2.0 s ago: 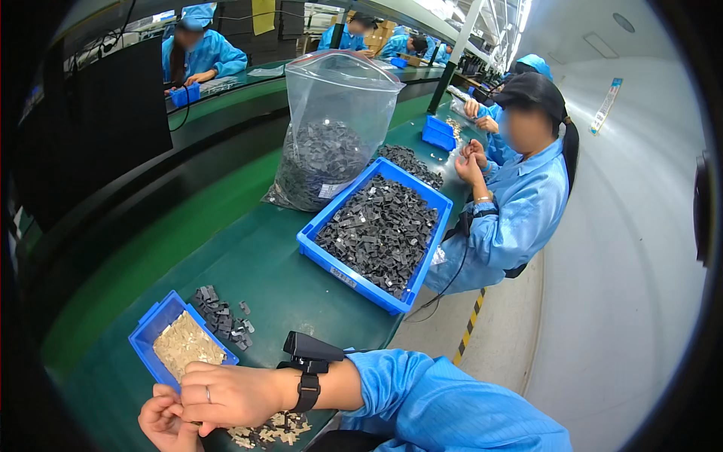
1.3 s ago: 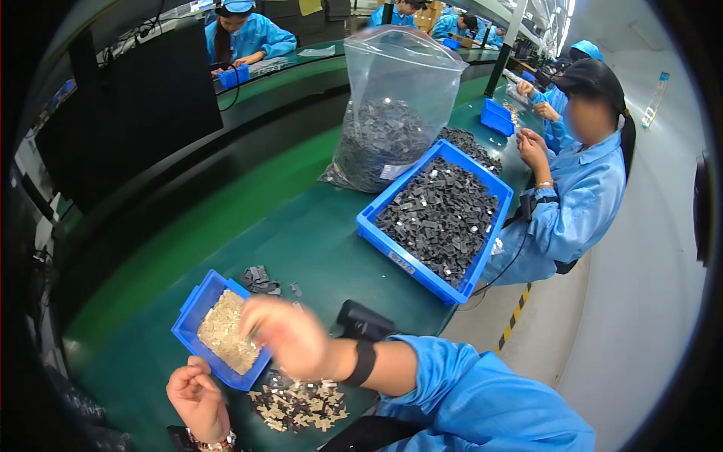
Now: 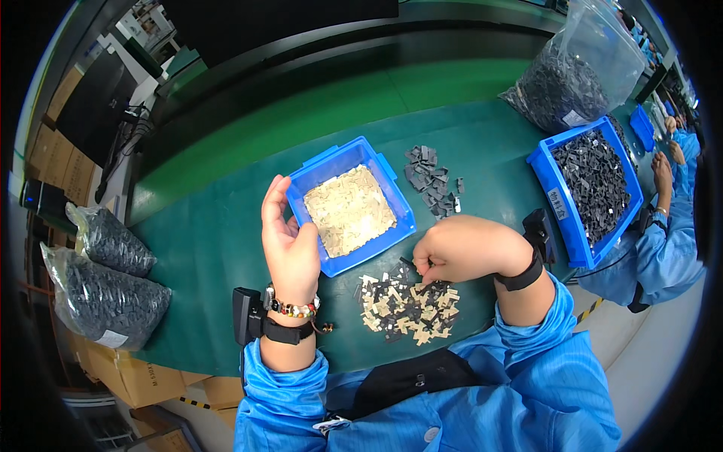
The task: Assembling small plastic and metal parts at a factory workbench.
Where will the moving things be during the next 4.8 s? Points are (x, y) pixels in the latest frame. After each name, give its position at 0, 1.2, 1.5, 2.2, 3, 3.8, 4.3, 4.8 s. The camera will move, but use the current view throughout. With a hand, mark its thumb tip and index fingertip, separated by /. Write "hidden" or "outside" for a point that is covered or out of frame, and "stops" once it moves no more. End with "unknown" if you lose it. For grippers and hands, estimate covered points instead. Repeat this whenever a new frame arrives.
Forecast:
small blue bin of paper scraps: (349, 207) (365, 204) stops
small black and gold adhesive strip: hidden (390, 230) (387, 233) (383, 236) (374, 224) (387, 234) (383, 228) (405, 213)
left hand: (308, 228)/(288, 178) (384, 244)/(381, 227) (385, 242)/(383, 236) (381, 243)/(379, 237) (370, 236)/(367, 231) (381, 242)/(378, 237) (381, 242)/(383, 235) (361, 237)/(360, 237)
right hand: (428, 282)/(429, 272) (403, 227)/(403, 223) (398, 232)/(396, 228) (395, 239)/(388, 232) (405, 223)/(396, 220) (396, 237)/(396, 235) (396, 238)/(393, 235) (412, 221)/(415, 221)

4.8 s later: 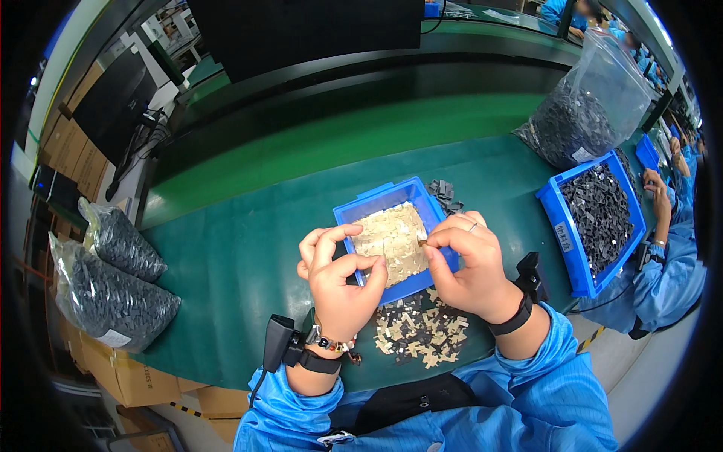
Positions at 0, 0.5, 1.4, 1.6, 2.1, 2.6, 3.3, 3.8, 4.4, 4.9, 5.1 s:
dark gray plastic housing: hidden hidden hidden hidden hidden (408, 267) (412, 265) (401, 269) (401, 270) (404, 299) (404, 299)
small black and gold adhesive strip: (423, 243) (393, 258) (455, 187) (465, 174) (465, 169) hidden hidden (414, 260) (410, 264) hidden hidden
left hand: (378, 263)/(378, 264) (392, 269)/(394, 271) (371, 264)/(376, 242) (369, 266)/(381, 241) (377, 263)/(387, 256) (399, 278)/(390, 270) (390, 268)/(394, 264) (379, 268)/(387, 266) (382, 269)/(390, 267) (391, 287)/(393, 292) (395, 293)/(385, 304)
right hand: (429, 250)/(432, 252) (407, 273)/(405, 270) (448, 220)/(451, 213) (472, 198)/(473, 177) (461, 205)/(466, 174) (419, 262)/(416, 242) (406, 274)/(406, 226) (414, 270)/(416, 267) (413, 273)/(416, 268) (420, 303)/(429, 289) (420, 307)/(422, 295)

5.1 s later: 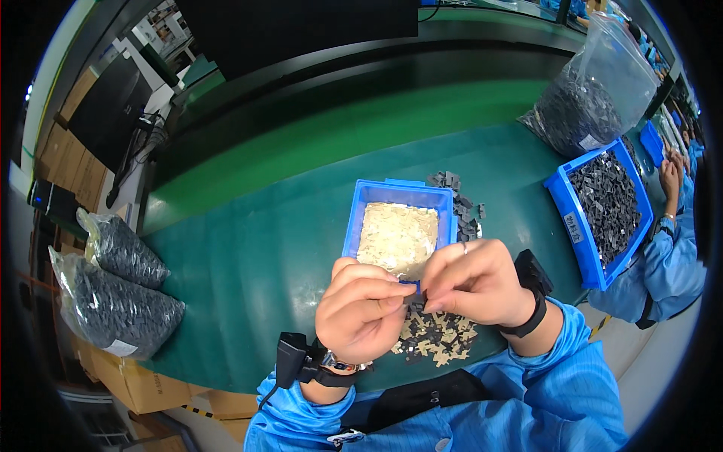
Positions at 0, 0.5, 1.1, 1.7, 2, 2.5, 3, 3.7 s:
small blue bin of paper scraps: (399, 232) (399, 232) (399, 232) (388, 241) (393, 232) (373, 220) (386, 223) (400, 226)
small black and gold adhesive strip: hidden hidden hidden hidden hidden hidden (422, 303) (418, 264)
left hand: (404, 292)/(394, 305) (404, 287)/(384, 306) (409, 288)/(383, 310) (334, 239)/(327, 236) (349, 235)/(339, 198) (332, 236)/(330, 206) (349, 238)/(354, 212) (393, 263)/(395, 243)
right hand: (430, 308)/(432, 295) (419, 305)/(403, 285) (409, 305)/(414, 288) (568, 155)/(573, 203) (542, 159)/(539, 233) (433, 313)/(422, 295) (430, 308)/(428, 301) (432, 266)/(425, 265)

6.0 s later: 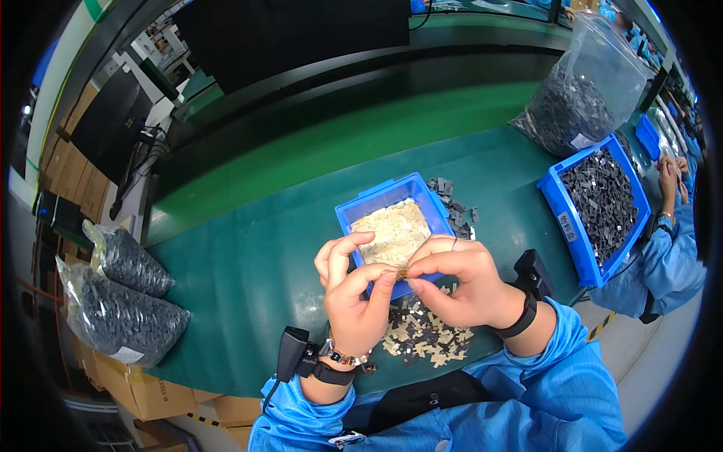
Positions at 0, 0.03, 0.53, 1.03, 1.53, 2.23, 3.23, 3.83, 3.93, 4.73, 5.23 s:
dark gray plastic housing: hidden hidden hidden hidden hidden hidden hidden hidden hidden (406, 284) (406, 268)
small black and gold adhesive strip: (402, 273) (402, 273) (406, 271) (406, 274) (408, 270) (413, 256) hidden hidden (451, 171) (412, 236) (416, 245)
left hand: (397, 272)/(393, 270) (397, 273)/(393, 271) (399, 275)/(395, 275) (400, 275)/(394, 275) (400, 277)/(400, 271) (378, 270)/(380, 263) (383, 268)/(382, 259) (382, 266)/(383, 254) (382, 268)/(383, 255) (422, 295)/(406, 275) (393, 274)/(400, 265)
right hand: (413, 282)/(410, 274) (412, 285)/(410, 276) (411, 284)/(411, 268) (414, 281)/(413, 277) (414, 276)/(414, 274) (421, 264)/(423, 260) (439, 234)/(442, 234) (464, 208)/(455, 183) (459, 201)/(453, 179) (420, 281)/(411, 236) (420, 267)/(415, 239)

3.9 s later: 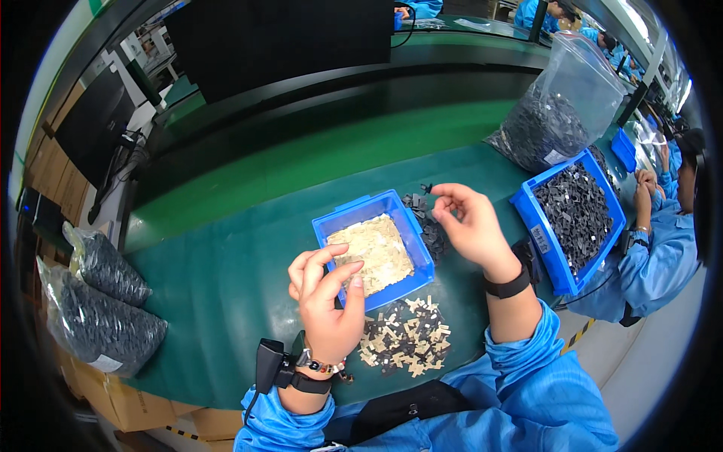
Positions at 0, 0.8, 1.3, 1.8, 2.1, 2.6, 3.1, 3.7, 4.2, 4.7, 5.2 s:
dark gray plastic housing: hidden (382, 297) (382, 281) (381, 284) (379, 286) (381, 286) (383, 287) hidden hidden (372, 291) (372, 294)
small black and gold adhesive strip: (426, 188) (387, 250) (391, 258) (392, 277) (392, 277) (392, 278) (393, 284) hidden hidden hidden hidden
left hand: (358, 281)/(359, 269) (398, 307)/(382, 287) (368, 287)/(376, 278) (365, 284)/(372, 280) (366, 284)/(373, 280) (366, 285)/(376, 280) (366, 292)/(378, 287) (356, 300)/(368, 297) (348, 292)/(346, 292) (377, 295)/(373, 300) (375, 300)/(373, 305)
right hand: (433, 216)/(428, 195) (395, 293)/(387, 250) (395, 280)/(390, 253) (395, 285)/(393, 286) (392, 288)/(389, 285) (393, 287)/(390, 285) (393, 297)/(396, 288) (383, 314)/(373, 295) (364, 307)/(360, 291) (376, 313)/(364, 297) (383, 296)/(366, 293)

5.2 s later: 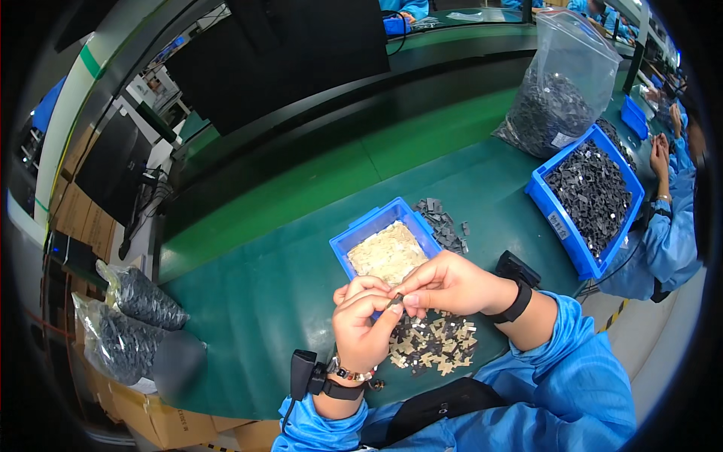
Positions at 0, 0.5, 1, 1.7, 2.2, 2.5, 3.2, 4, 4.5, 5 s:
left hand: (399, 305)/(397, 309) (400, 313)/(399, 315) (400, 314)/(394, 322) (377, 302)/(369, 294) (358, 280)/(361, 255) (356, 281)/(358, 258) (362, 282)/(364, 260) (415, 327)/(414, 324) (411, 318)/(409, 319) (413, 312)/(411, 313)
right hand: (406, 300)/(389, 299) (406, 301)/(400, 315) (404, 304)/(391, 307) (524, 168)/(524, 213) (448, 336)/(437, 321) (443, 331)/(439, 320) (440, 324)/(436, 324) (426, 316)/(431, 319) (424, 313)/(430, 314) (421, 315)/(425, 319)

